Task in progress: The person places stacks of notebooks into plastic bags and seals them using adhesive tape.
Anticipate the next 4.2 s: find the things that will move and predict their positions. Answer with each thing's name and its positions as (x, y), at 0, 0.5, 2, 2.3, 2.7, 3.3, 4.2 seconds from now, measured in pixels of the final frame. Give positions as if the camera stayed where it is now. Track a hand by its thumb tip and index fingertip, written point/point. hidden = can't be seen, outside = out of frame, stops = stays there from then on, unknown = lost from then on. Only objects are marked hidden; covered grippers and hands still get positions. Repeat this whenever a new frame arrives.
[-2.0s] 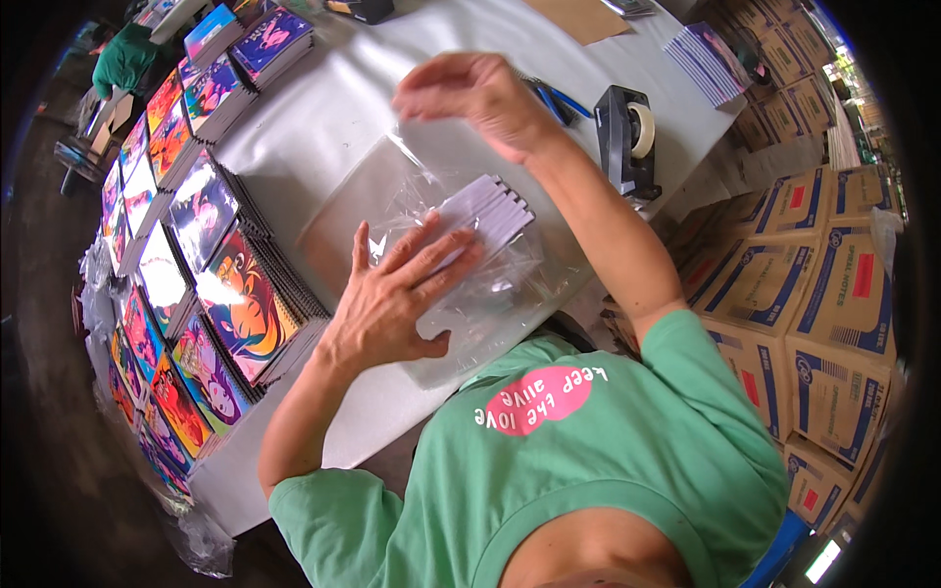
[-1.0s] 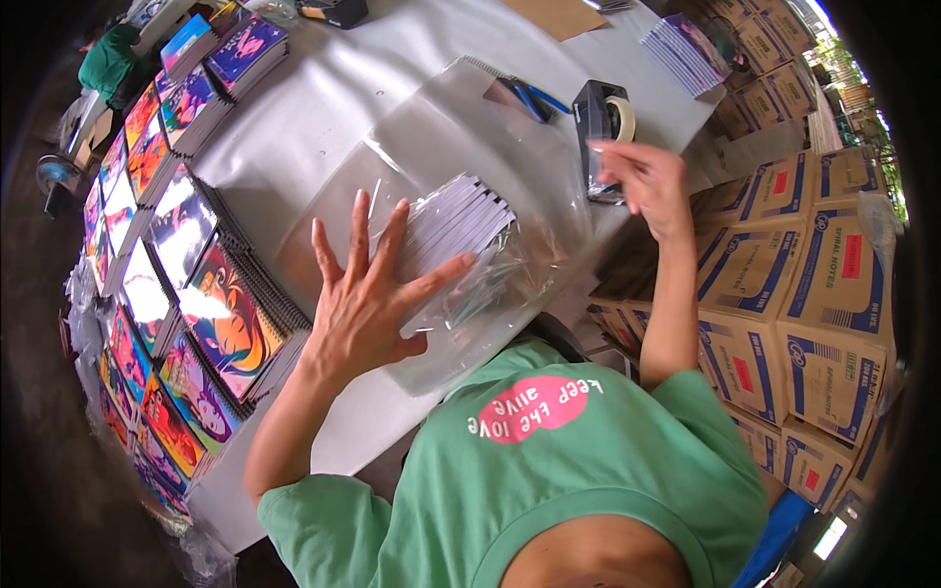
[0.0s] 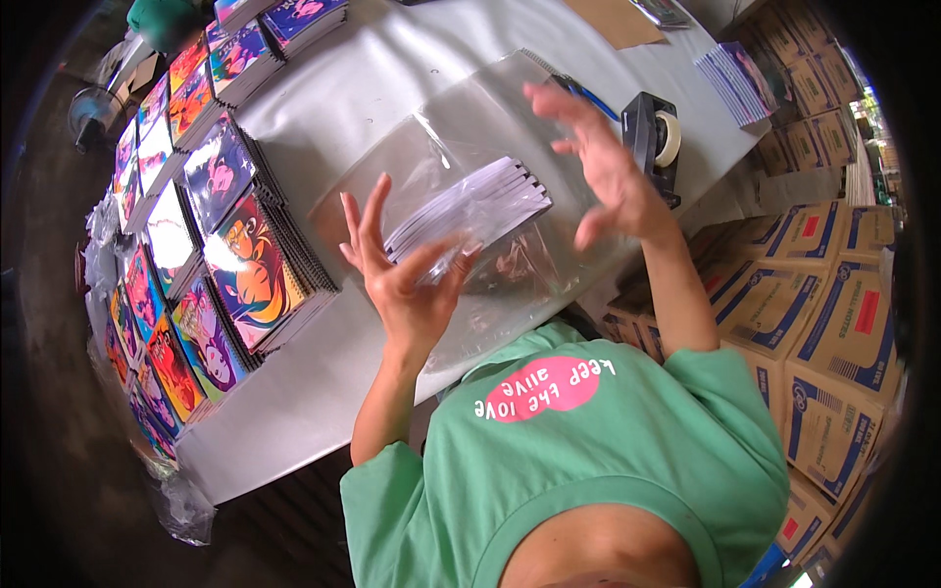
left hand: (467, 259)/(461, 236) (463, 251)/(440, 233) (454, 202)/(370, 119) (465, 242)/(387, 148) (457, 260)/(484, 244) (468, 263)/(490, 255) (467, 265)/(473, 235)
right hand: (561, 232)/(539, 123) (491, 245)/(483, 139) (469, 194)/(452, 160) (478, 205)/(472, 190) (604, 215)/(585, 204) (693, 203)/(672, 196) (481, 257)/(482, 287)

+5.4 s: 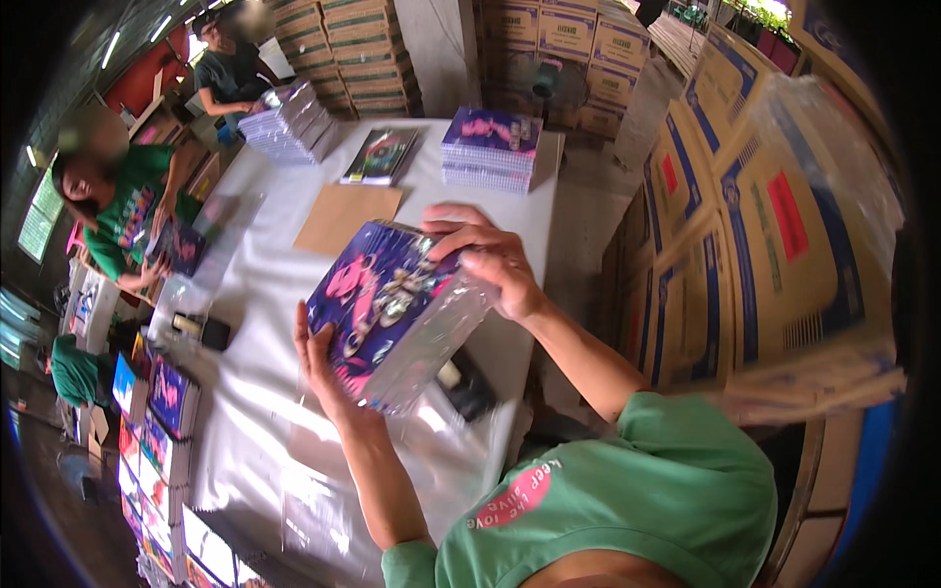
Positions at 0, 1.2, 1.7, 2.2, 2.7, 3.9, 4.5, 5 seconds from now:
plastic-wrapped stack of spiral notebooks: (394, 306) (481, 143) (206, 242) stops
left hand: (321, 327)/(309, 300) (536, 159)/(506, 136) outside outside outside outside outside outside
right hand: (466, 255)/(433, 248) (530, 108)/(527, 107) (239, 546)/(212, 544) outside outside outside outside outside

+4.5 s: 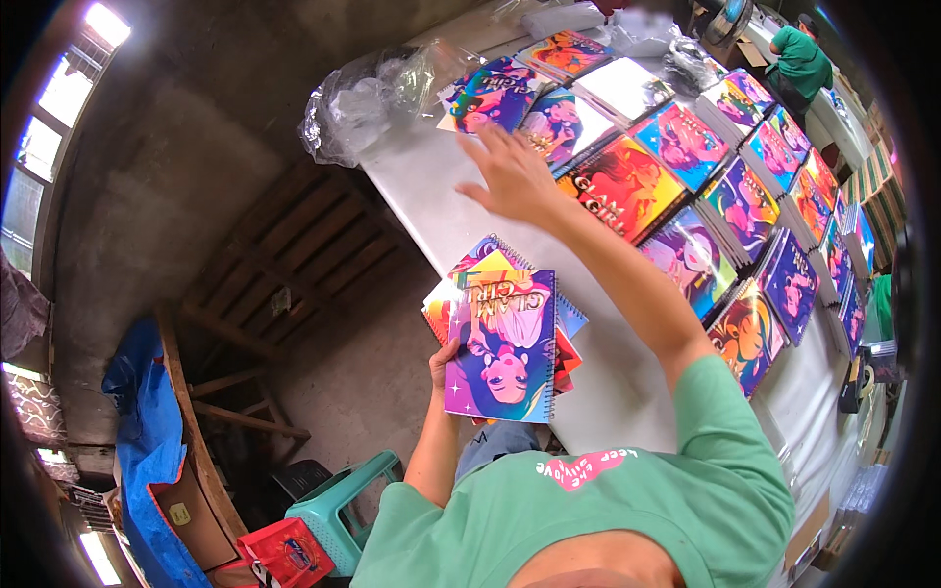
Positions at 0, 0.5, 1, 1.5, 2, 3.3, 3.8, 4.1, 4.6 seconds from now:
stack of assorted Glam Girl spiral notebooks: (500, 338) (473, 267) (443, 228) (439, 206) (435, 206) (521, 208) (542, 232) (558, 221) (571, 224)
left hand: (453, 342)/(476, 319) (398, 231)/(457, 221) (379, 236)/(423, 216) (386, 203)/(425, 183) (380, 204)/(418, 182) (446, 179)/(499, 169) (482, 189)/(536, 182) (492, 187)/(546, 179) (508, 192)/(559, 181)
right hand: (467, 196)/(465, 150) (499, 152)/(487, 142) (474, 127)/(488, 103) (485, 136)/(485, 102) (519, 83)/(521, 64) (621, 87)/(613, 73) (662, 167)/(673, 150) (687, 168)/(727, 164) (705, 125)/(725, 120)

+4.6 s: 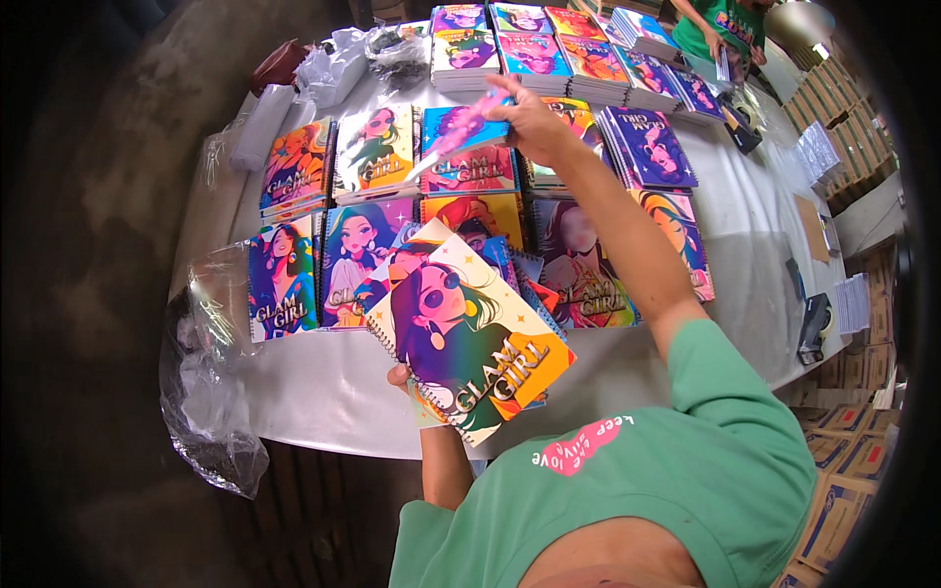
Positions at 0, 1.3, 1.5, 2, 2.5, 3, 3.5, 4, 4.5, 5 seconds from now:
stack of assorted Glam Girl spiral notebooks: (468, 335) (613, 335) (665, 336) (758, 337) (783, 327) (776, 330) (770, 331) (780, 320) (772, 319) (781, 326)
left hand: (402, 375)/(416, 307) (574, 361)/(583, 303) (645, 366)/(644, 312) (743, 332)/(742, 300) (755, 318)/(772, 328) (763, 390)/(731, 328) (752, 368)/(749, 313) (786, 347)/(750, 296) (781, 357)/(760, 303) (782, 356)/(759, 306)
right hand: (482, 121)/(486, 89) (664, 164)/(682, 163) (744, 152)/(732, 151) (807, 337)/(824, 303) (807, 347)/(809, 302) (797, 340)/(787, 304) (794, 351)/(786, 286) (781, 343)/(795, 284) (765, 353)/(771, 303) (775, 345)/(787, 300)

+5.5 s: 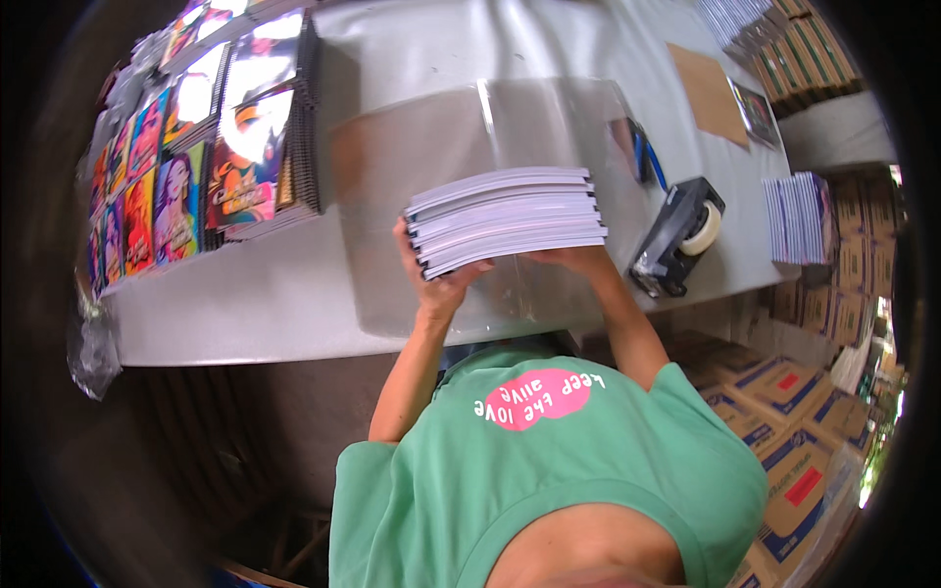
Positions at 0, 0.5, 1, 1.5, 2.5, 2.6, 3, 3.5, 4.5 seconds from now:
stack of assorted Glam Girl spiral notebooks: (504, 218) (516, 233) (518, 238) (487, 220) (491, 179) (492, 181) (492, 178) (491, 176) (491, 185)
clear plastic wrapping sheet: (485, 206) (485, 206) (485, 206) (485, 206) (479, 257) (479, 255) (474, 243) (493, 226) (493, 210)
left hand: (491, 267)/(425, 210) (493, 280)/(426, 216) (493, 293)/(456, 283) (480, 269)/(436, 219) (402, 222)/(361, 208) (402, 223)/(364, 209) (390, 214)/(386, 159) (513, 208)/(471, 121) (463, 189)/(471, 152)
right hand: (519, 258)/(521, 198) (527, 258)/(539, 190) (529, 255)/(537, 186) (510, 260)/(520, 190) (507, 188)/(513, 182) (506, 189)/(512, 183) (506, 185)/(509, 183) (502, 189)/(518, 176) (499, 191)/(553, 150)

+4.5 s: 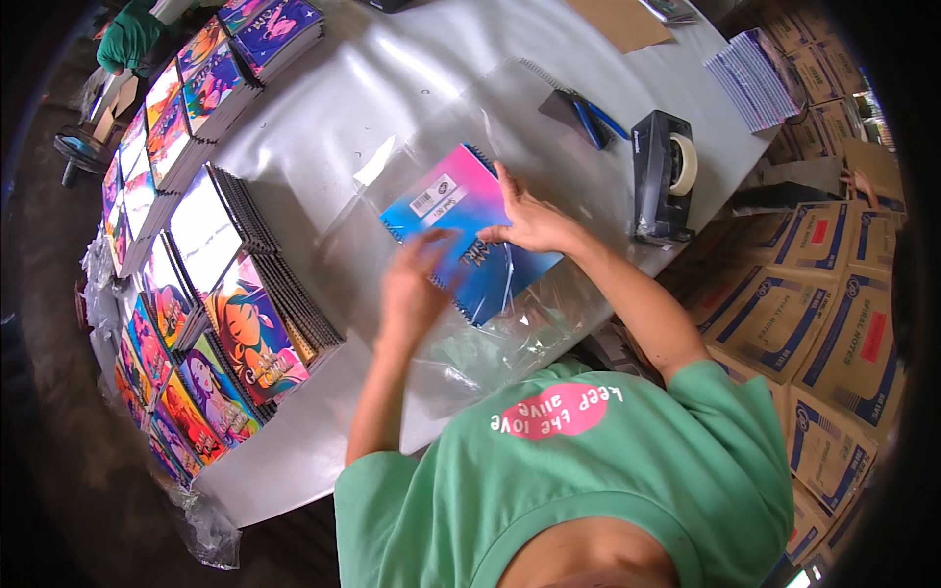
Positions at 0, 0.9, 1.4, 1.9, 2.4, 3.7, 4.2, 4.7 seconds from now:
clear plastic wrapping sheet: (485, 257) (499, 248) (500, 244) (497, 247) (498, 251) (498, 252) (490, 249) (475, 256)
left hand: (448, 259)/(435, 223) (494, 279)/(471, 225) (488, 270)/(503, 211) (499, 278)/(444, 220) (520, 269)/(441, 195) (485, 254)/(449, 204) (485, 255)/(448, 204) (493, 292)/(353, 253)
right hand: (480, 236)/(505, 163) (568, 192)/(589, 178) (527, 293)/(507, 282) (510, 212)/(464, 212) (486, 242)/(451, 232) (678, 237)/(667, 233) (453, 242)/(427, 166) (498, 237)/(501, 152)

